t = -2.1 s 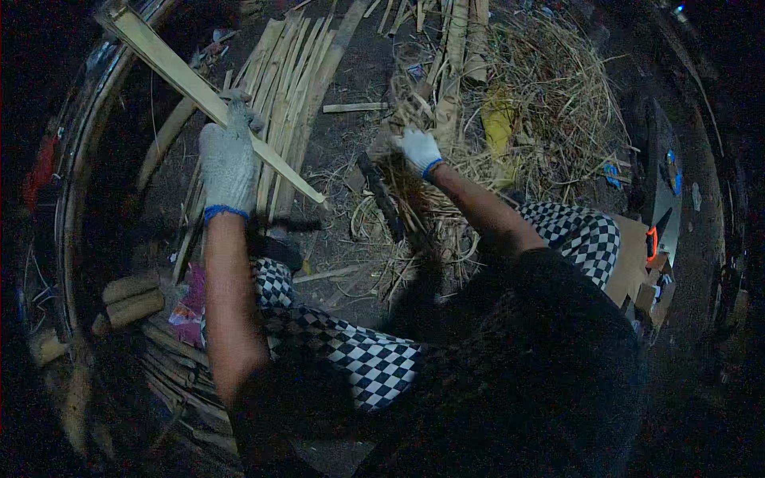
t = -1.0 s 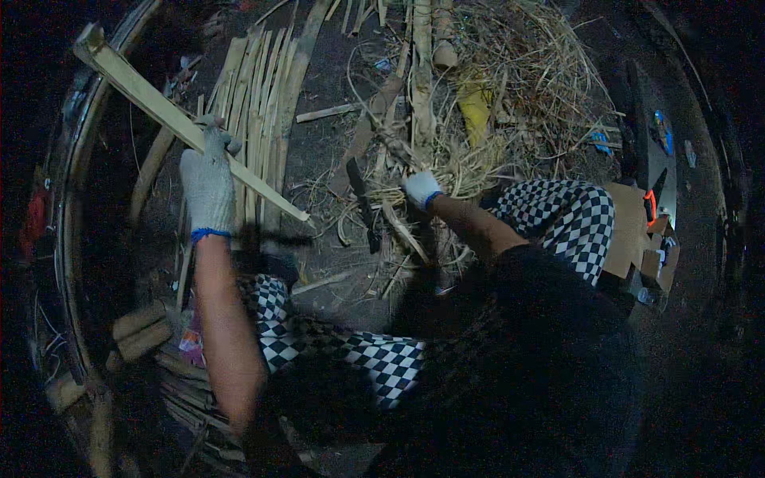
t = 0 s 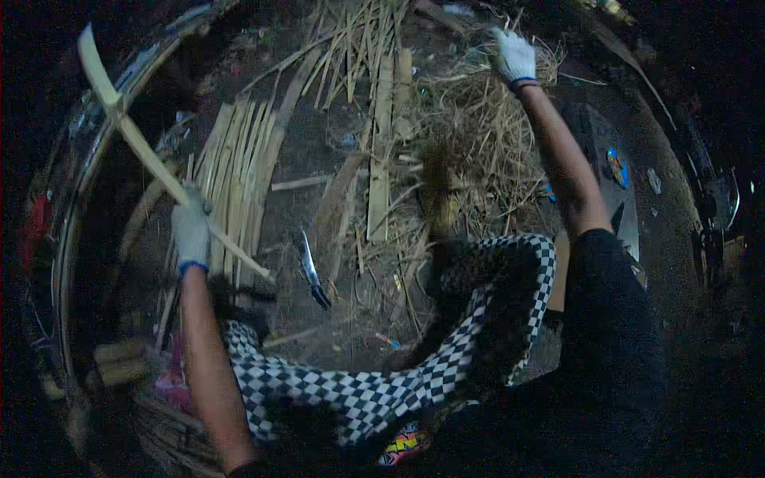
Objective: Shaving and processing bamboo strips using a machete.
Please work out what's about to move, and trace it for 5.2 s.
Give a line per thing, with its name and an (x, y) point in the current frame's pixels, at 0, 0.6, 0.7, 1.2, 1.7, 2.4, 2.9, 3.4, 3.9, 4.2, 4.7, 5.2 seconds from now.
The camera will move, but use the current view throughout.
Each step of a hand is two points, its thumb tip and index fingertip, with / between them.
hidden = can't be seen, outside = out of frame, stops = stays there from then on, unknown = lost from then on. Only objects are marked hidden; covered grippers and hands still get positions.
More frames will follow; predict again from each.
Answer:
long pale bamboo strip: (153, 163) (174, 184) (170, 181) (165, 173) (164, 166) (187, 174) (170, 205) (183, 186) (185, 156) (197, 136) (202, 135) (170, 156)
machete with dark handle: (311, 270) (311, 270) (311, 270) (311, 270) (311, 270) (311, 270) (311, 270) (300, 257) (295, 259) (349, 222) (339, 145) (366, 137)
small handful of bamboo shavings: hidden hidden (381, 283) (382, 284) (392, 239) (465, 77) hidden hidden hidden hidden hidden hidden
left hand: (200, 187)/(207, 201) (194, 184)/(203, 186) (192, 183)/(200, 183) (189, 172)/(204, 183) (193, 166)/(198, 187) (210, 172)/(209, 187) (201, 169)/(202, 184) (199, 178)/(200, 191) (227, 166)/(225, 167) (234, 166)/(233, 176) (250, 166)/(249, 180) (210, 149)/(196, 156)
right hand: (498, 48)/(498, 36) (364, 267)/(356, 243) (373, 271)/(365, 249) (382, 292)/(379, 285) (399, 234)/(400, 224) (451, 73)/(463, 54) (338, 260)/(337, 248) (335, 283)/(342, 275) (377, 239)/(387, 228) (386, 200)/(400, 205) (368, 167)/(365, 169) (370, 160)/(366, 168)

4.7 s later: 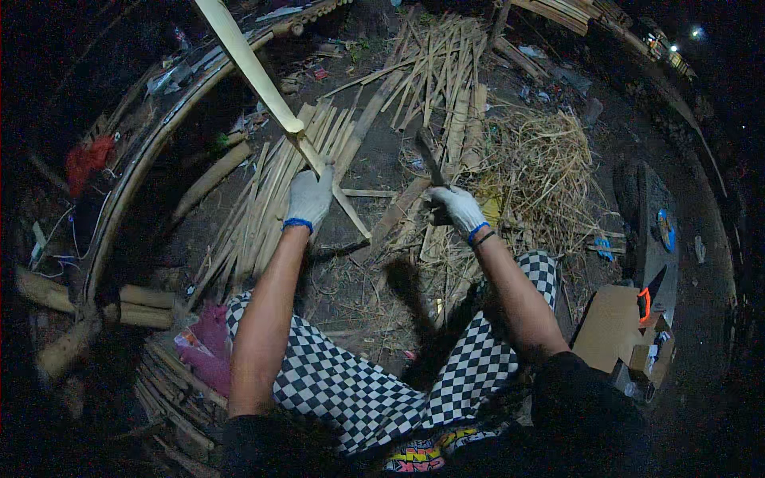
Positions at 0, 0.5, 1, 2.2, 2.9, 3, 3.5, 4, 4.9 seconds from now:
long pale bamboo strip: (294, 129) (266, 139) (245, 160) (324, 147) (257, 171) (260, 172) (270, 172) (260, 166) (287, 160)
machete with dark handle: (433, 167) (438, 168) (429, 162) (397, 138) (329, 182) (336, 159) (325, 201) (317, 176) (319, 174)
left hand: (333, 166)/(328, 179) (305, 143)/(288, 145) (119, 48)/(138, 45) unknown
right hand: (435, 190)/(432, 192) (438, 185)/(433, 192) (416, 193)/(414, 199) (378, 197)/(378, 195) (346, 225)/(348, 220) (339, 217)/(339, 213) (337, 223)/(336, 227) (330, 222)/(333, 225) (331, 228)/(332, 218)

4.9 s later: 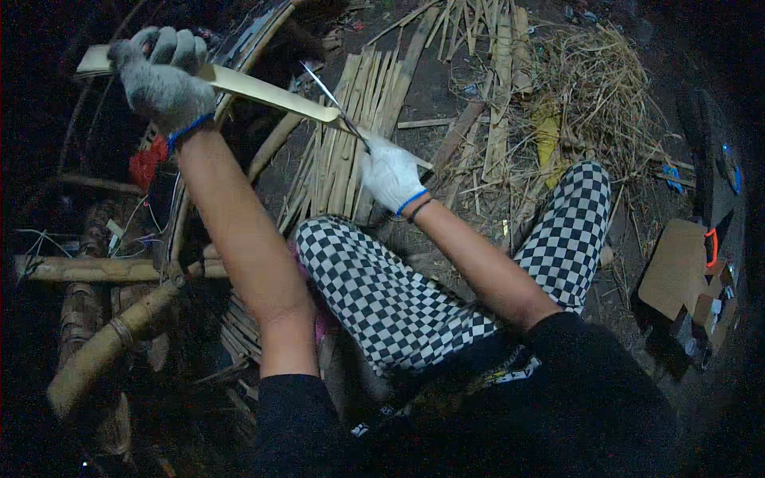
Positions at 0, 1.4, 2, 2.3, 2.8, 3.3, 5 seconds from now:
long pale bamboo strip: (296, 104) (264, 136) (285, 121) (267, 135) (277, 121) (267, 131) (278, 125)
machete with dark handle: (341, 111) (330, 151) (403, 157) (380, 160) (371, 155) (346, 132) (413, 165)
left hand: (129, 48)/(154, 46) (112, 101)/(130, 115) (128, 89)/(142, 100) (123, 96)/(136, 107) (118, 80)/(133, 93) (123, 94)/(131, 99) (129, 89)/(138, 74)
right hand: (366, 155)/(367, 148) (363, 173)/(369, 172) (407, 179)/(410, 181) (405, 185)/(409, 184) (392, 181)/(396, 178) (372, 165)/(376, 163) (416, 185)/(421, 190)

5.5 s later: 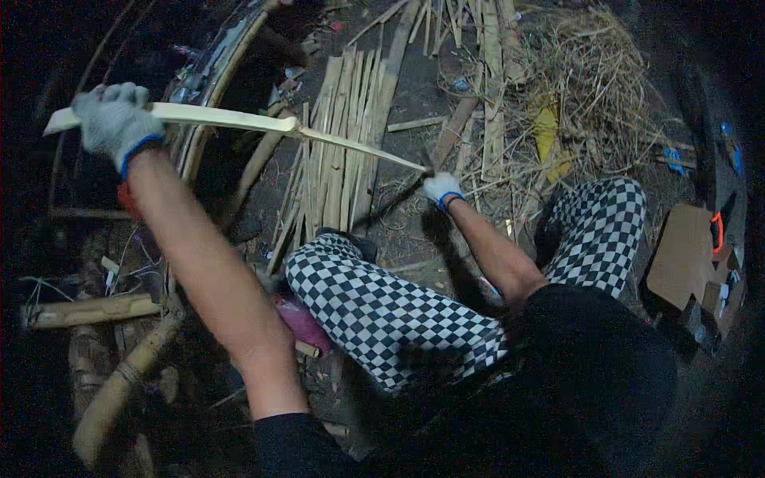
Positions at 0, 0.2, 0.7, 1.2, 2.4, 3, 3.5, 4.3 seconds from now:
long pale bamboo strip: (257, 122) (275, 104) (260, 79) (256, 80) (250, 137) (252, 160) (241, 167) (243, 145)
machete with dark handle: (428, 165) (396, 102) (351, 73) (323, 59) (309, 140) (365, 167) (349, 166) (339, 151)
left hand: (88, 95)/(102, 86) (115, 72)/(133, 69) (124, 97)/(121, 73) (133, 96)/(125, 72) (78, 116)/(94, 112) (78, 157)/(89, 158) (78, 177)/(88, 174) (75, 142)/(88, 134)
right hand: (424, 179)/(432, 184) (414, 130)/(416, 131) (383, 113)/(389, 116) (366, 127)/(371, 125) (351, 180)/(356, 171) (371, 188)/(375, 188) (359, 189)/(363, 185) (368, 190)/(370, 184)

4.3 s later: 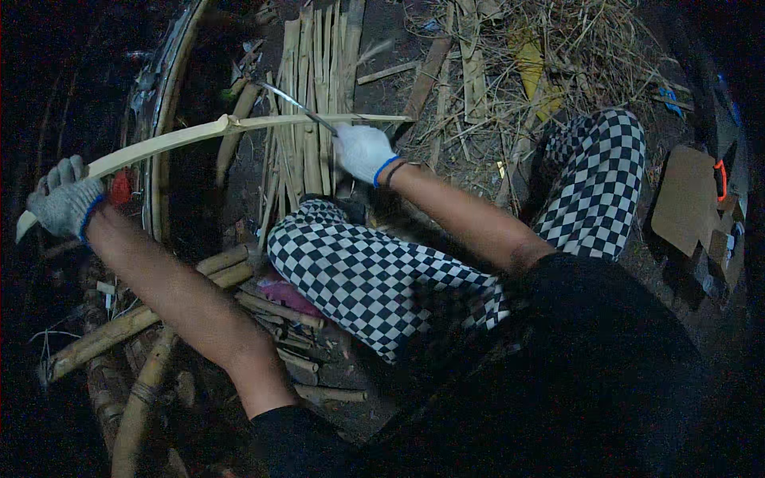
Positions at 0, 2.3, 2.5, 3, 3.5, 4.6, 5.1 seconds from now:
long pale bamboo strip: (203, 131) (213, 101) (219, 85) (198, 88) (216, 81) (203, 99) (205, 96)
machete with dark handle: (307, 112) (412, 117) (415, 104) (385, 48) (377, 77) (378, 102) (391, 89)
left hand: (40, 194)/(50, 180) (73, 115)/(63, 104) (72, 135)/(61, 124) (77, 165)/(64, 152) (75, 170)/(61, 158) (72, 144)/(61, 130) unknown
right hand: (344, 147)/(346, 140) (423, 142)/(431, 142) (417, 128)/(425, 132) (385, 66)/(390, 63) (388, 99)/(396, 105) (395, 125)/(399, 117) (403, 121)/(407, 120)

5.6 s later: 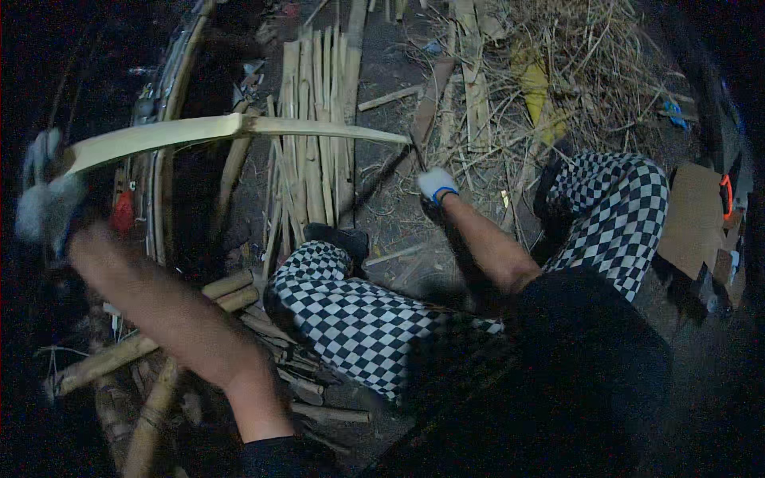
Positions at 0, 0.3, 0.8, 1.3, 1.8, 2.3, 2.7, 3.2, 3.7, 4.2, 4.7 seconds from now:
long pale bamboo strip: (200, 124) (199, 130) (182, 116) (169, 126) (181, 127) (181, 145) (180, 163) (171, 172) (121, 260) (200, 341) (207, 347)
machete with dark handle: (417, 153) (360, 82) (351, 70) (320, 110) (298, 59) (313, 104) (294, 82) (292, 132) (314, 143) (302, 207) (308, 202)
right hand: (421, 175)/(428, 178) (379, 113)/(391, 120) (396, 121)/(409, 121) (366, 166)/(376, 156) (339, 140)/(350, 137) (356, 165)/(363, 157) (341, 157)/(348, 150) (341, 182)/(344, 169) (366, 197)/(375, 183) (358, 246)/(362, 227) (358, 242)/(360, 228)

